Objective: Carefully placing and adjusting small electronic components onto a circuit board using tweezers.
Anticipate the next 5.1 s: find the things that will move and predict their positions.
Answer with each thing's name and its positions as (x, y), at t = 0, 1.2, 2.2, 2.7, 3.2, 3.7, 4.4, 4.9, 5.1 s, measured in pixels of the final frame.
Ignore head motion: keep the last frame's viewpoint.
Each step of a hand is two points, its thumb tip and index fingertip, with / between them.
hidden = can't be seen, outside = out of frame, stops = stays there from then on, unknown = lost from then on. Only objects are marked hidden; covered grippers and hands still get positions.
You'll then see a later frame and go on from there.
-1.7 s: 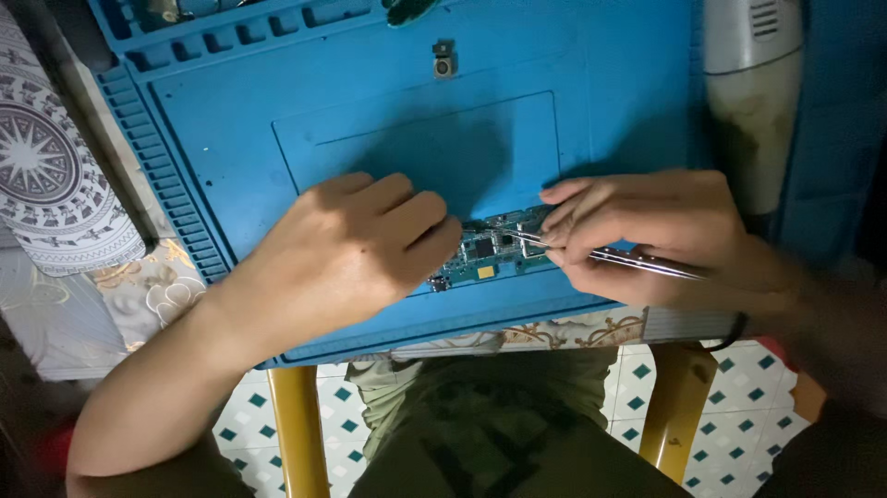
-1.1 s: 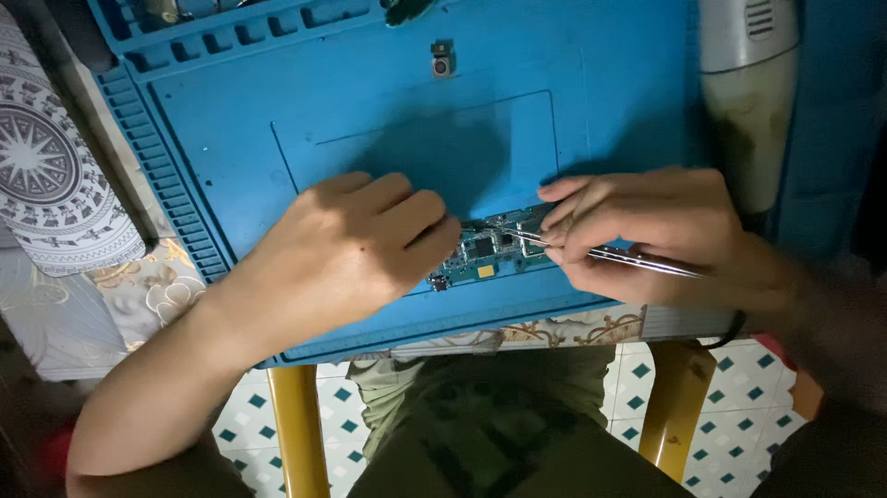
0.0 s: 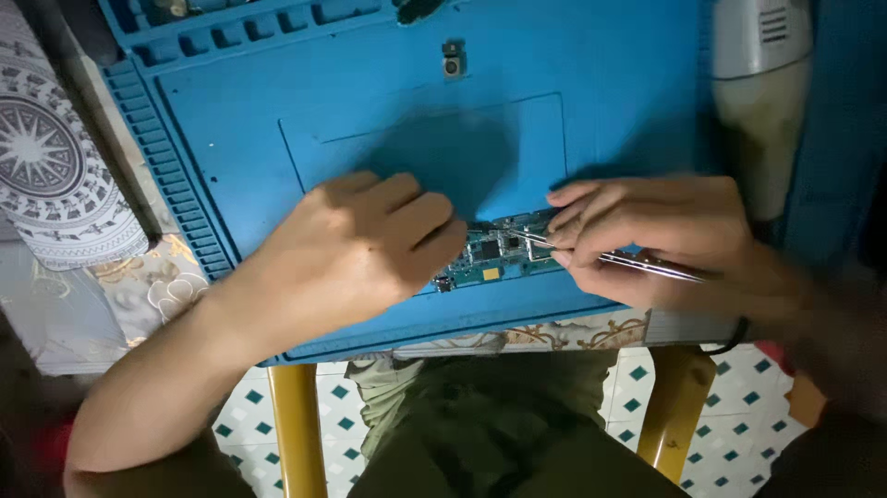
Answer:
metal tweezers: (618, 260) (621, 259) (562, 294) (545, 279) (548, 283) (545, 291) (547, 292) (557, 308) (558, 306)
left hand: (428, 216)/(433, 236) (426, 214)/(438, 232) (405, 244)/(369, 243) (376, 203)/(365, 240) (390, 216)/(381, 241) (392, 214)/(379, 244) stops
right hand: (558, 272)/(560, 255) (546, 274)/(566, 262) (483, 300)/(507, 287) (476, 288)/(499, 279) (473, 297)/(488, 281) (474, 293)/(489, 279) (483, 308)/(483, 276) (526, 296)/(488, 279) (497, 309)/(493, 285)

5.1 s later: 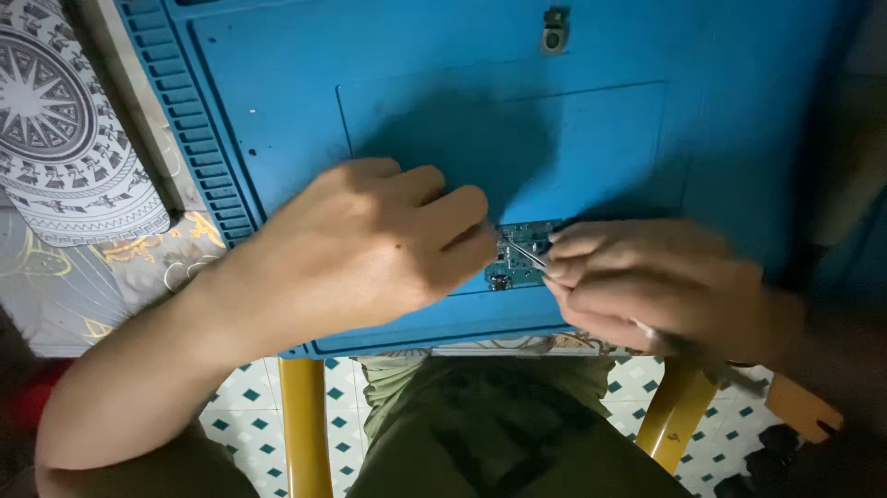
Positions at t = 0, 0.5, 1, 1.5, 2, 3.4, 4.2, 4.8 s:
metal tweezers: (638, 324) (632, 334) (632, 340) (622, 340) (629, 345) (616, 355) (631, 347) (614, 357)
left hand: (466, 209)/(443, 248) (463, 221)/(453, 249) (456, 221)/(450, 250) (460, 221)/(447, 252) (452, 217)/(448, 250) stops
right hand: (562, 318)/(566, 296) (554, 331)/(566, 312) (556, 319)/(563, 313) (546, 299)/(553, 305) (549, 309)/(564, 315) (537, 321)/(566, 333) (548, 305)/(563, 317) (549, 326)/(559, 330)

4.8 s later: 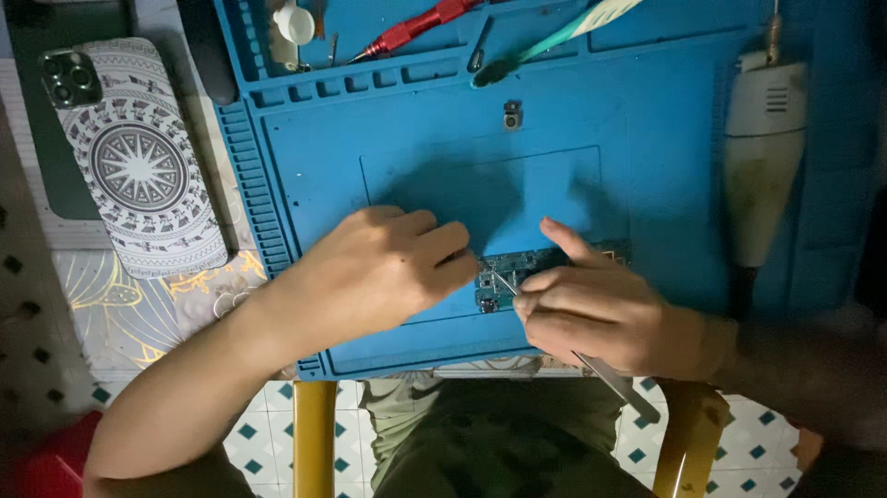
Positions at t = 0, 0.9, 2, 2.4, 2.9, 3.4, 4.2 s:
metal tweezers: (575, 353) (588, 310) (572, 312) (572, 316) (571, 316) (580, 317) (570, 307)
left hand: (439, 247)/(438, 272) (435, 243)/(439, 263) (425, 247)/(426, 272) stops
right hand: (523, 331)/(530, 332) (533, 304)/(554, 306) (518, 309)/(533, 310) (514, 311)/(532, 311) (514, 310)/(533, 316) (529, 313)/(544, 311) (518, 305)/(537, 308)

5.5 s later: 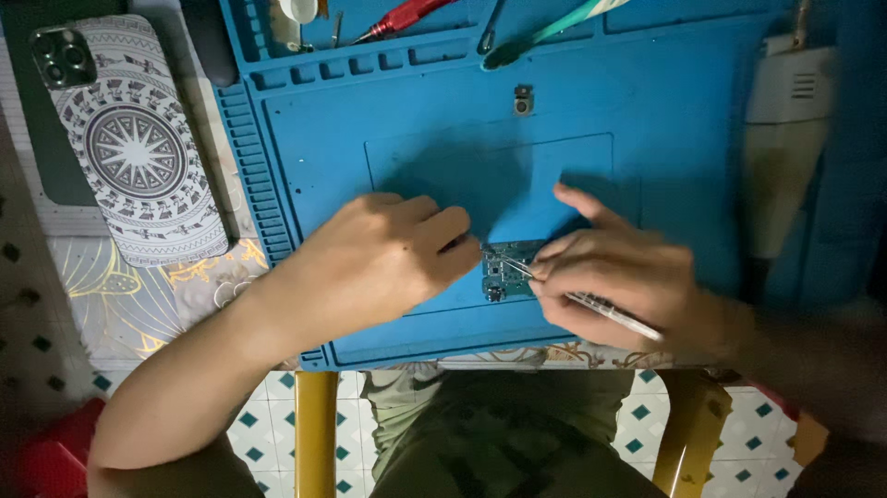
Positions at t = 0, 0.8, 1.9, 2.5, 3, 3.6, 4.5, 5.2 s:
right hand: (533, 300)/(547, 298) (528, 288)/(544, 296) stops

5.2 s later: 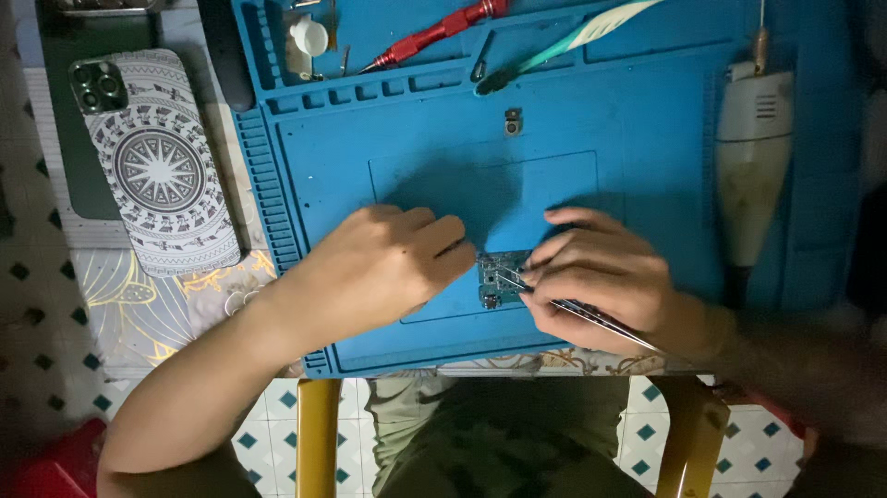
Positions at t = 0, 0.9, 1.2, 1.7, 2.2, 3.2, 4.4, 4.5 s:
left hand: (434, 244)/(435, 268) (418, 247)/(413, 279) (414, 245)/(420, 277) (414, 246)/(430, 272) (417, 244)/(429, 273) (410, 240)/(427, 271) (405, 246)/(426, 275) (406, 248)/(430, 272)
right hand: (520, 287)/(535, 299) (518, 321)/(525, 302) (513, 303)/(520, 299) (515, 313)/(521, 305) (516, 314)/(522, 306) (519, 296)/(523, 296) stops

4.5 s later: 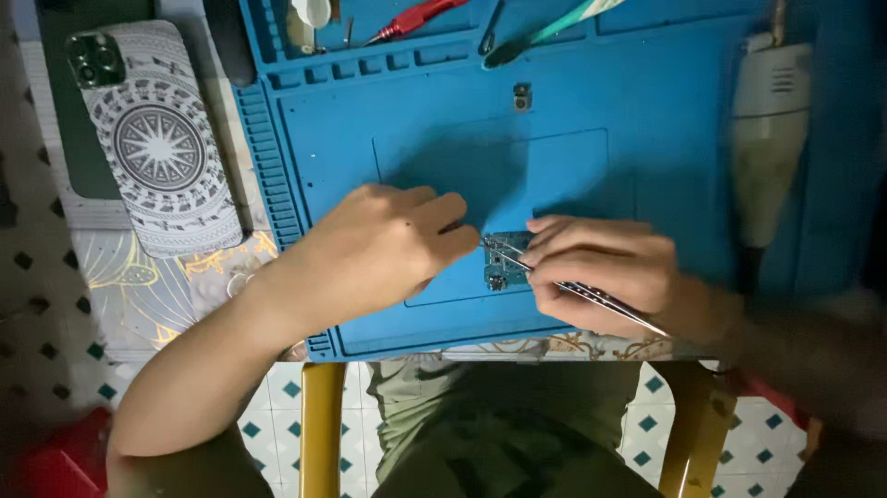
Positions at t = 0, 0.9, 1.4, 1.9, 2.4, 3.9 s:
metal tweezers: (578, 288) (579, 295) (582, 299) (580, 298) (582, 298) (643, 244)
green phone circuit board: (517, 257) (517, 257) (517, 257) (517, 257) (517, 257) (562, 254)
left hand: (410, 230)/(434, 253) (421, 224)/(433, 253) (416, 224)/(435, 254) (423, 223)/(436, 253) (416, 222)/(428, 255) (484, 299)/(479, 274)
right hand: (524, 275)/(526, 278) (523, 278)/(532, 289) (517, 282)/(531, 288) (519, 287)/(532, 291) (521, 278)/(535, 286) (570, 287)/(577, 226)

